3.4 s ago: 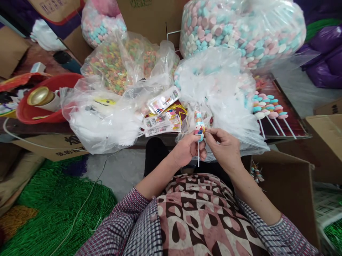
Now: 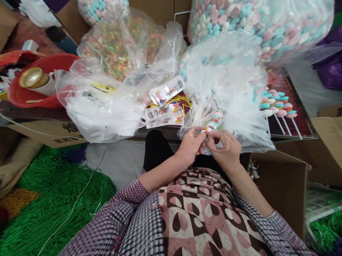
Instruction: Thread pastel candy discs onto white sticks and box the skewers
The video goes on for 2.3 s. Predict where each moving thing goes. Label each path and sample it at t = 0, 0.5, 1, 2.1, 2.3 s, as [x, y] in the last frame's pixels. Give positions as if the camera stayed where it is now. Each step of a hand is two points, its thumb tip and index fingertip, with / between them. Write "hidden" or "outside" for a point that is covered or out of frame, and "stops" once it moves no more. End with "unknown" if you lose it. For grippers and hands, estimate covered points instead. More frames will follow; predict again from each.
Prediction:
left hand: [209, 131]/[205, 129] [215, 135]/[212, 137] [212, 133]/[207, 134] [211, 137]/[210, 136] [209, 137]/[210, 135]
right hand: [212, 135]/[209, 140] [214, 136]/[212, 136] [210, 136]/[210, 134] [211, 135]/[210, 131] [214, 134]/[211, 131]

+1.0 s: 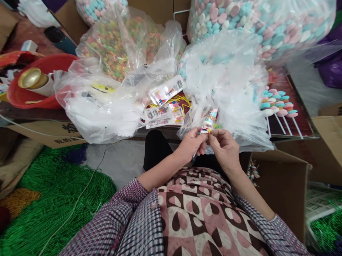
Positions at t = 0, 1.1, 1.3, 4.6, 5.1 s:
pastel candy skewer in printed wrapper: [209, 124] [210, 126] [210, 126] hidden [204, 117]

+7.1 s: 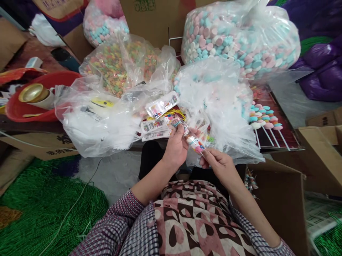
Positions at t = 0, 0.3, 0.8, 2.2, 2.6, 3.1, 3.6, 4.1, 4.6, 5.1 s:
pastel candy skewer in printed wrapper: [192, 141] [204, 128] [199, 127] [195, 126] [216, 139] [173, 121] [153, 119] [155, 119] [167, 118] [171, 119]
gold twist tie: hidden hidden hidden hidden hidden hidden hidden [183, 109] [172, 126] [174, 133]
left hand: [184, 120]/[189, 127] [206, 133]/[208, 134] [202, 138]/[197, 147] [207, 136]/[205, 145] [220, 156]/[211, 164] [177, 131]/[178, 135] [159, 122]/[162, 129] [161, 123]/[164, 130] [173, 128]/[171, 131] [171, 123]/[171, 135]
right hand: [202, 152]/[198, 158] [208, 147]/[204, 152] [204, 150]/[199, 150] [211, 148]/[209, 156] [214, 139]/[208, 131] [182, 118]/[177, 116] [184, 116]/[182, 115] [183, 112]/[184, 115] [175, 127]/[173, 127] [177, 131]/[176, 131]

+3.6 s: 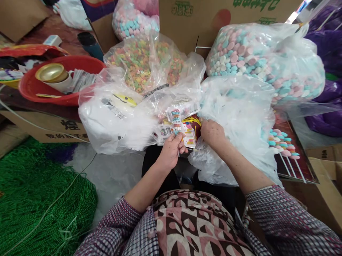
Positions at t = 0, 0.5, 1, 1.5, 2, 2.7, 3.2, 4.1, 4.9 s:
pastel candy skewer in printed wrapper: [177, 124] [179, 125] [191, 127] [197, 129] [218, 139] [216, 133] [210, 136] [237, 139] [229, 141]
gold twist tie: hidden [205, 119] [196, 136] [197, 144] [207, 156] [211, 147] [208, 147] [214, 145] [220, 158]
left hand: [185, 129]/[183, 136] [186, 131]/[185, 138] [198, 138]/[193, 140] [198, 133]/[194, 145] [210, 145]/[208, 162] [213, 141]/[208, 152] [205, 142]/[204, 153] [213, 146]/[215, 139] [206, 125]/[223, 139]
right hand: [202, 126]/[199, 125] [204, 123]/[205, 125] [200, 138]/[196, 137] [201, 143]/[198, 141] [209, 149]/[204, 146] [215, 145]/[211, 148] [210, 150]/[209, 143] [218, 147]/[221, 155] [225, 154]/[223, 159]

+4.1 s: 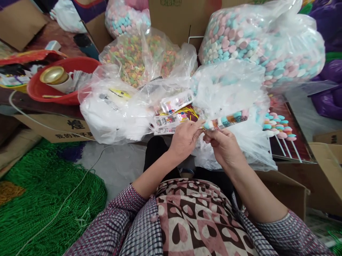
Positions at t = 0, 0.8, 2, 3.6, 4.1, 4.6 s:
pastel candy skewer in printed wrapper: [223, 121] [213, 120] [210, 122] hidden hidden hidden
gold twist tie: [204, 129] [205, 138] [202, 137] hidden hidden hidden
clear printed candy wrapper: hidden hidden hidden [173, 121] [176, 119] [207, 133]
left hand: [202, 129]/[204, 124] [189, 107]/[210, 121] [211, 136]/[212, 122] [176, 117]/[173, 118] [181, 114]/[180, 116] [208, 133]/[205, 125]
right hand: [207, 129]/[210, 137] [210, 134]/[208, 139] [206, 137]/[203, 141] unknown

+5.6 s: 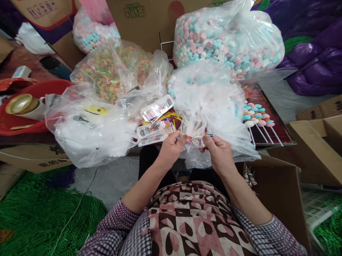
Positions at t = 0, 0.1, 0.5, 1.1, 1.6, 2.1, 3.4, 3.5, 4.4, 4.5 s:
clear printed candy wrapper: [192, 139] [193, 140] [196, 141] [198, 133] [196, 132] [196, 130] [199, 141] [200, 143] [194, 137] [193, 135]
pastel candy skewer with white end disc: [247, 118] [247, 118] [247, 118] [247, 118] [249, 115] [259, 115] [222, 147] [219, 148] [204, 142] [202, 141]
left hand: [187, 134]/[183, 144] [189, 135]/[186, 144] [189, 135]/[185, 144] [191, 127]/[184, 138] [185, 124]/[179, 138] [183, 122]/[179, 141] [190, 132]/[184, 142] [189, 132]/[184, 143] [185, 126]/[189, 123] [172, 112]/[188, 113]
right hand: [204, 136]/[201, 143] [203, 137]/[202, 137] [205, 137]/[203, 133] [254, 123]/[238, 129] [254, 131]/[250, 133] [265, 132]/[259, 134] [254, 156]/[250, 156] [250, 158]/[247, 160] [226, 156]/[224, 159] [222, 155]/[220, 156]

